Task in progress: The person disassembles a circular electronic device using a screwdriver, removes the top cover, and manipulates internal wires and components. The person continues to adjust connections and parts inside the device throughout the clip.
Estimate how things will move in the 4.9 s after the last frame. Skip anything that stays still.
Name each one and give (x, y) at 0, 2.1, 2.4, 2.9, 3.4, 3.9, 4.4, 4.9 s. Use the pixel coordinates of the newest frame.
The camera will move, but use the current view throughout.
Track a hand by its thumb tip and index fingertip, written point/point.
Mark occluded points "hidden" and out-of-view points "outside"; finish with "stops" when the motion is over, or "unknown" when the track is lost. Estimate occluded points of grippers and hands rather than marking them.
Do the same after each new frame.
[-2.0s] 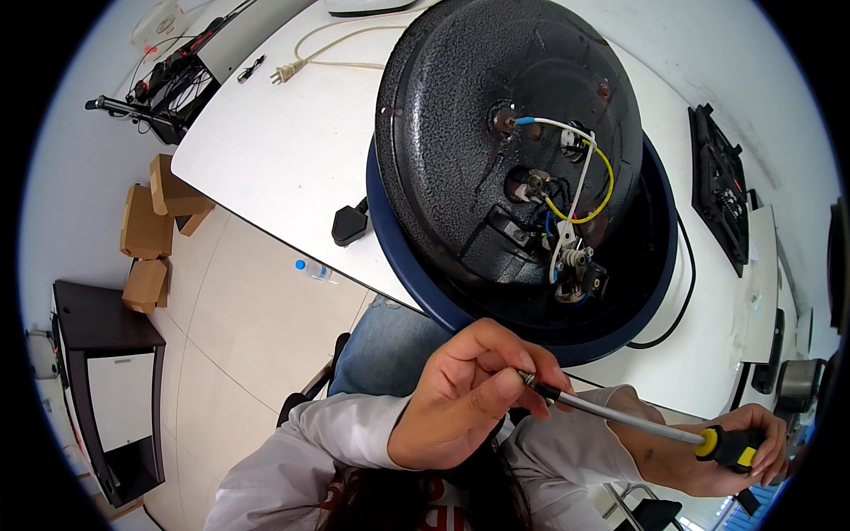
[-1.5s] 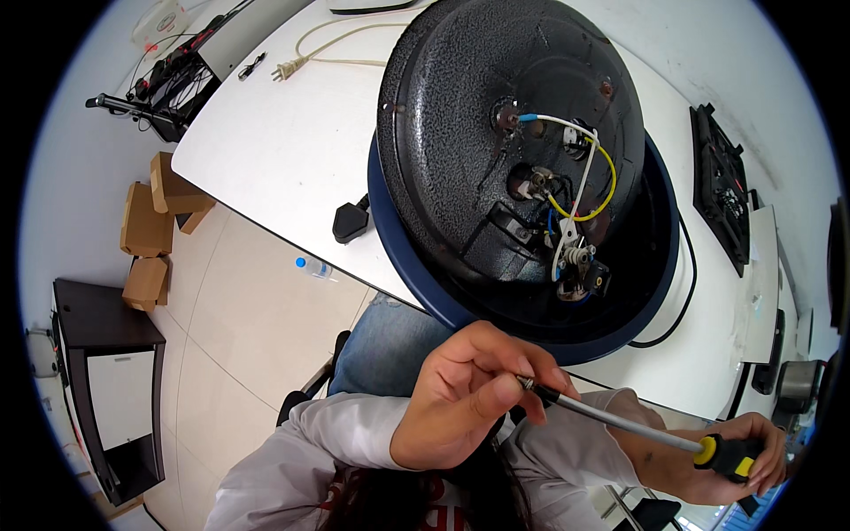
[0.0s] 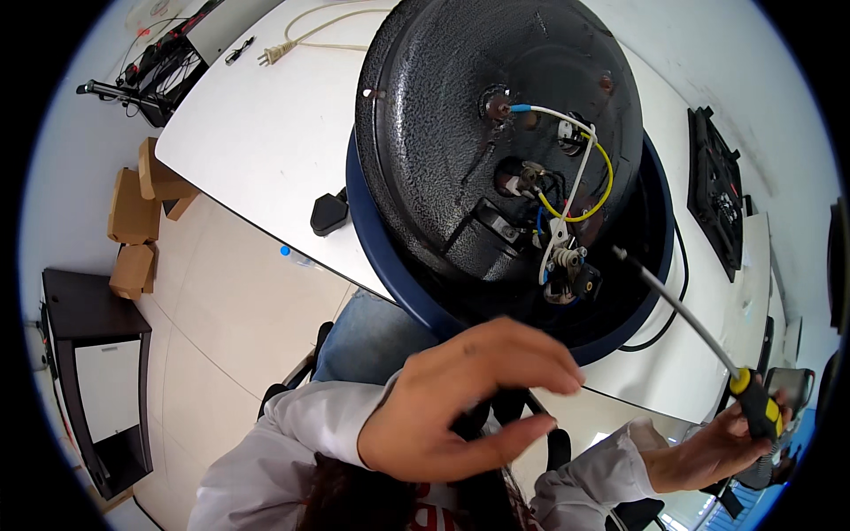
black and yellow screwdriver: (738, 380) hidden (751, 333) (725, 325) (714, 348) (688, 365) (677, 343) (710, 322)
small metal screw: (616, 250) hidden hidden hidden (606, 255) (542, 232) hidden hidden
left hand: (543, 417)/(564, 361) (544, 298)/(560, 243) (537, 289)/(553, 228) (535, 253)/(544, 211) (535, 246)/(551, 216) (538, 247)/(559, 218) (539, 267)/(570, 214) (547, 338)/(563, 264)

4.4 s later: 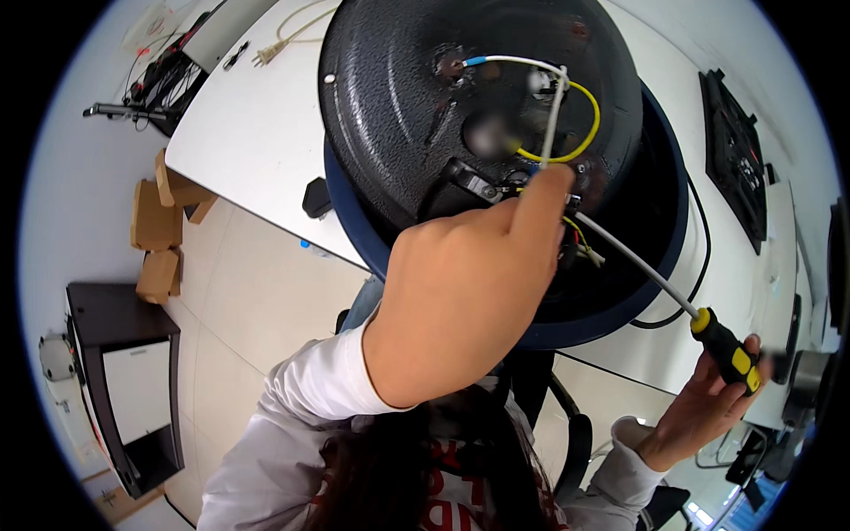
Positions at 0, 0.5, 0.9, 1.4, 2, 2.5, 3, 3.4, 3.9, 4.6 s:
black and yellow screwdriver: (700, 320) (735, 297) (778, 251) (809, 238) hidden hidden (823, 225) (802, 258) (733, 246) (736, 306)
wired thermostat with black knob: (567, 236) (570, 226) (575, 219) (593, 213) (590, 220) (587, 216) (575, 219) (582, 226) (572, 225) (553, 212)
left hand: (534, 232)/(559, 171) (547, 311)/(552, 225) (577, 328)/(576, 259) (591, 339)/(585, 259) (597, 349)/(593, 254) (592, 351)/(594, 259) (584, 344)/(589, 257) (586, 356)/(596, 253) (559, 367)/(590, 268) (518, 166)/(555, 170)
right hand: (740, 389)/(762, 356) (767, 363)/(788, 328) (814, 308)/(824, 260) unknown

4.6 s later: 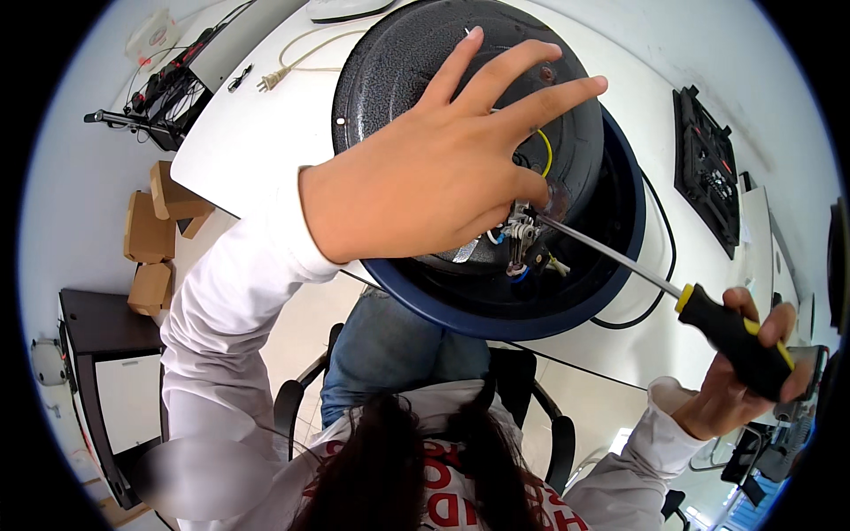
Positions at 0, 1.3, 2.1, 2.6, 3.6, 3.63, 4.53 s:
black and yellow screwdriver: (685, 299) (682, 258) (678, 277) (679, 266) (669, 310) (668, 310) (662, 332)
wired thermostat with black knob: (522, 231) (523, 233) (511, 244) (505, 243) (497, 230) (497, 230) (480, 217)
left hand: (493, 195)/(523, 197) (510, 193)/(542, 191) (510, 206)/(531, 202) (508, 193)/(532, 195) (507, 255)/(473, 189) (506, 254)/(473, 186) (472, 240)/(501, 178)
right hand: (730, 409)/(772, 383) (771, 329)/(821, 282) (754, 351)/(813, 304) (753, 341)/(813, 292) (716, 380)/(776, 362) (714, 379)/(776, 364) (703, 401)/(766, 389)

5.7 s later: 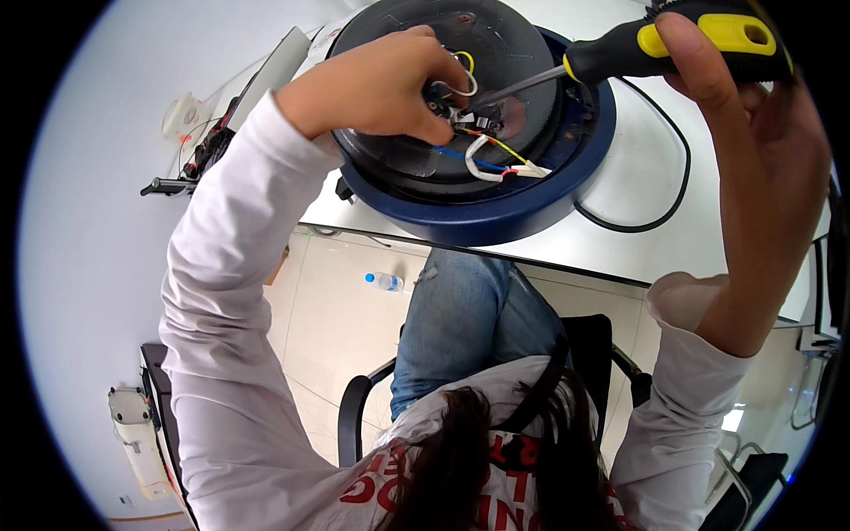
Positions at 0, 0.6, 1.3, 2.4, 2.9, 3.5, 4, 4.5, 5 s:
black and yellow screwdriver: (570, 68) (574, 80) (677, 42) (678, 34) (677, 32) (666, 21) (729, 22) hidden hidden
wired thermostat with black knob: (444, 105) (450, 139) (487, 121) (488, 116) (492, 116) (491, 121) (520, 130) (534, 136) (535, 137)
left hand: (428, 123)/(459, 93) (475, 192)/(416, 108) (541, 169)/(518, 138) (540, 151)/(531, 133) (555, 151)/(529, 134) (552, 173)/(526, 141) (553, 201)/(553, 160) (557, 255)/(547, 177) (554, 257)/(546, 180)
right hand: (696, 65)/(716, 8) (694, 82)/(712, 11) unknown

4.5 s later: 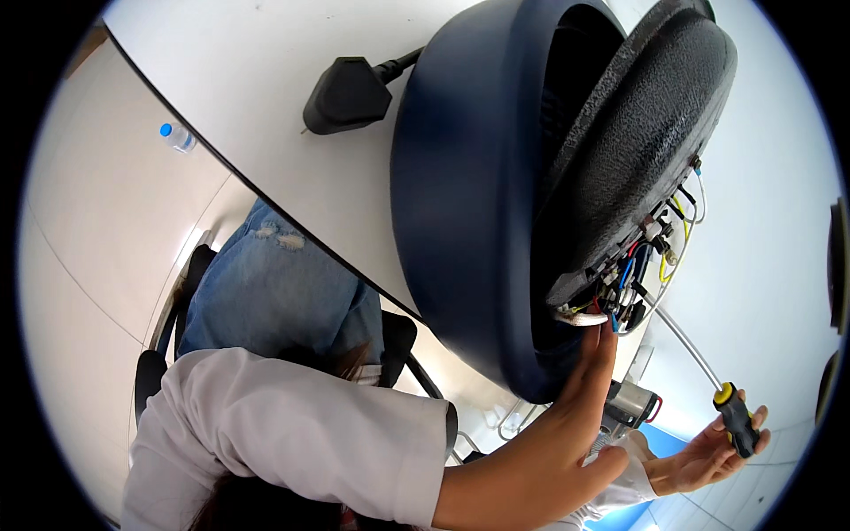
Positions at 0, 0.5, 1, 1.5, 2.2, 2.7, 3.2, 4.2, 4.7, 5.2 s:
black and yellow screwdriver: (724, 393) (729, 399) (728, 390) (731, 393) (743, 384) (730, 394) (719, 404) (701, 392) (710, 400) (706, 385)
wired thermostat with black knob: (630, 301) (631, 307) (624, 310) (624, 308) (631, 310) (604, 302) (683, 307) (620, 297) (618, 294) (613, 291)
left hand: (608, 458)/(600, 337) (600, 453)/(595, 335) (601, 468)/(604, 337) (562, 412)/(596, 359) (544, 377)/(588, 340) (432, 375)/(479, 327) (468, 382)/(516, 333) (554, 371)/(594, 324) (569, 373)/(592, 324) (560, 363)/(585, 318)
right hand: (729, 451)/(761, 430) (746, 453)/(768, 429) (750, 444)/(766, 410) (747, 439)/(768, 409) (760, 430)/(773, 401) (749, 431)/(751, 405) (696, 442)/(717, 419) (716, 438)/(716, 407) (752, 437)/(734, 410) (727, 424)/(726, 399)

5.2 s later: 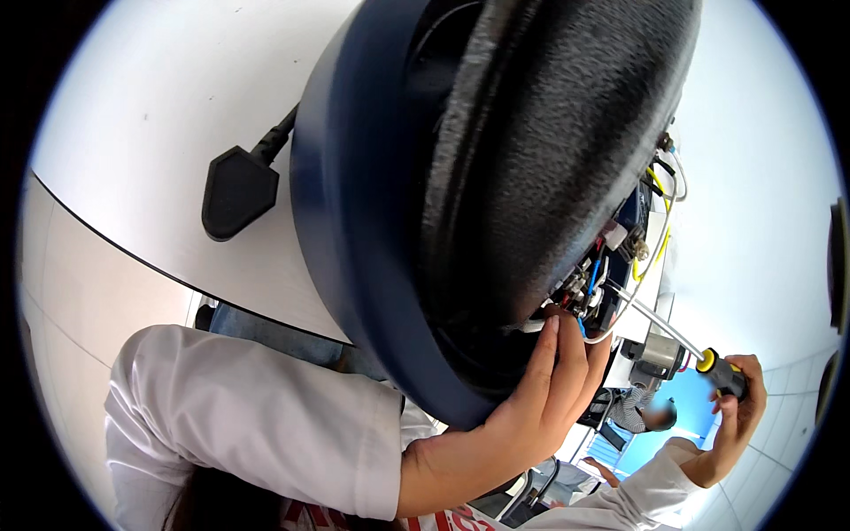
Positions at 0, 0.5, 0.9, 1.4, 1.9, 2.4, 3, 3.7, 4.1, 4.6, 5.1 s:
black and yellow screwdriver: (707, 360) (714, 377) (701, 383) (694, 371) (688, 357) (701, 355) (725, 355) (719, 350) (714, 340) (683, 343) (712, 354)
wired thermostat with black knob: (595, 304) (586, 294) (580, 295) (568, 288) (564, 288) (562, 285) (512, 251) (521, 248) (536, 269) (526, 267) (533, 274)
left hand: (551, 380)/(570, 333) (536, 367)/(557, 327) (537, 376)/(546, 335) (528, 371)/(537, 335) (522, 360)/(543, 324) (521, 358)/(550, 319) (455, 354)/(556, 301) (444, 358)/(556, 298) (474, 362)/(563, 313) (473, 371)/(556, 319) (498, 364)/(548, 324)
right hand: (729, 399)/(728, 369) (733, 426)/(748, 386) (709, 437)/(739, 382) (691, 430)/(737, 378) (716, 396)/(733, 356) (717, 393)/(742, 376) (718, 405)/(748, 370) (726, 384)/(727, 350) (760, 377)/(761, 332) (706, 402)/(733, 362) (737, 402)/(751, 360)

